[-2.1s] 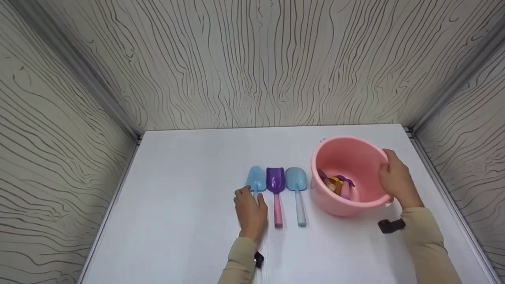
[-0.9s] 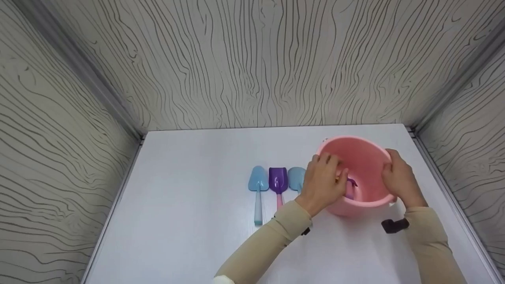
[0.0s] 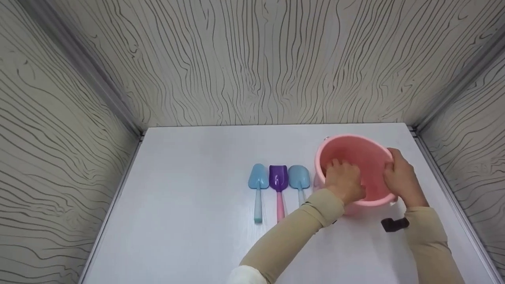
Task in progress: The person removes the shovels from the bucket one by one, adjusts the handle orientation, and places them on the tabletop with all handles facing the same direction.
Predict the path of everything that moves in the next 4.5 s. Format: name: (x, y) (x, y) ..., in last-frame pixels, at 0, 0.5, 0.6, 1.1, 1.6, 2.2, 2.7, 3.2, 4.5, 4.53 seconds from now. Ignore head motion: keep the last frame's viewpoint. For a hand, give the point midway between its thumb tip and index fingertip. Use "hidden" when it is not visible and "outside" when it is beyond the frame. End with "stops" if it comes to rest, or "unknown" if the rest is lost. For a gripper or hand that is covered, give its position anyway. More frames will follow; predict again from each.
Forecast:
purple shovel with pink handle: hidden hidden hidden hidden hidden (357, 167) (349, 156) (340, 150) (284, 158) (282, 160)
left hand: (365, 191) (361, 193) (361, 192) (358, 186) (357, 184) (357, 180) (348, 172) (334, 161) (293, 174) (290, 175)

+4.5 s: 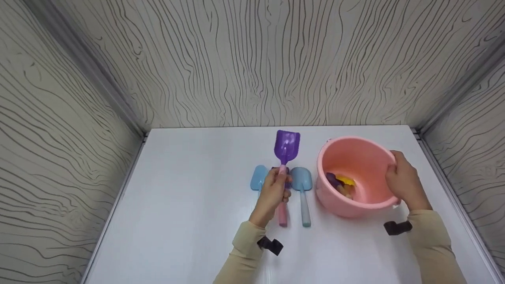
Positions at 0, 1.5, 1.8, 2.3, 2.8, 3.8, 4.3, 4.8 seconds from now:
purple shovel with pink handle: (284, 162) (239, 184) (239, 186) (240, 187) stops
left hand: (292, 177) (249, 198) (247, 198) stops

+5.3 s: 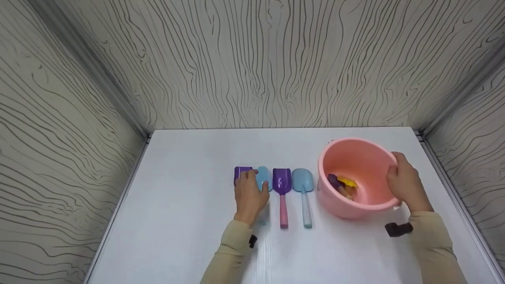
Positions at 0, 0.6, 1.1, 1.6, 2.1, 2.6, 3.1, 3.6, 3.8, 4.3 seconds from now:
left hand: (268, 184) (307, 178) (347, 177) (365, 191) (372, 195) (365, 198) (357, 199) (362, 194) stops

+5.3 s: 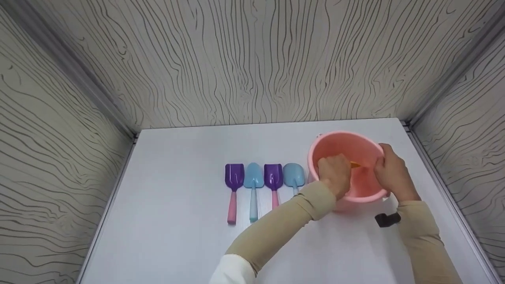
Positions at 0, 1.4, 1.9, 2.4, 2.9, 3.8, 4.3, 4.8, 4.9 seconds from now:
yellow shovel with wooden handle: (354, 165) (339, 154) (326, 153) (305, 156) (279, 165) (251, 173) (232, 176) (223, 181) (222, 182)
left hand: (346, 180) (342, 169) (327, 169) (310, 171) (286, 181) (258, 187) (240, 189) (233, 193) (232, 194)

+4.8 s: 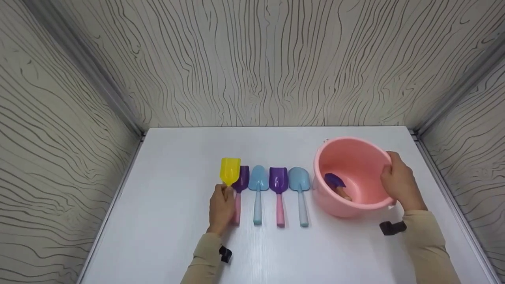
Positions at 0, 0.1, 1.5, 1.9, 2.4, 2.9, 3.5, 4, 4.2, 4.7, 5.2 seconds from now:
yellow shovel with wooden handle: (229, 182) (228, 183) (219, 187) stops
left hand: (237, 194) (236, 195) (225, 199) (225, 201) (224, 202) (224, 203) (226, 195) (252, 179) (271, 175) (321, 169) (348, 177)

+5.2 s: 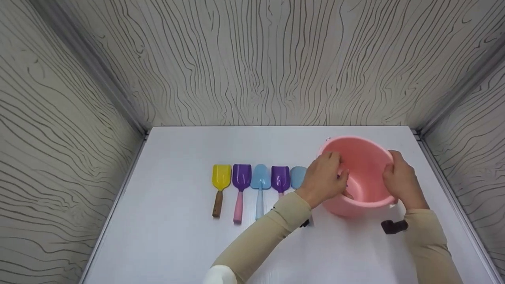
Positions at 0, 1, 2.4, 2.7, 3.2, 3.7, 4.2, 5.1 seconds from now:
dark blue pointed shovel: hidden hidden hidden hidden (351, 163) (350, 162) (334, 157) (269, 161)
left hand: (350, 175) (359, 196) (351, 195) (352, 191) (351, 184) (346, 182) (329, 176) (270, 181)

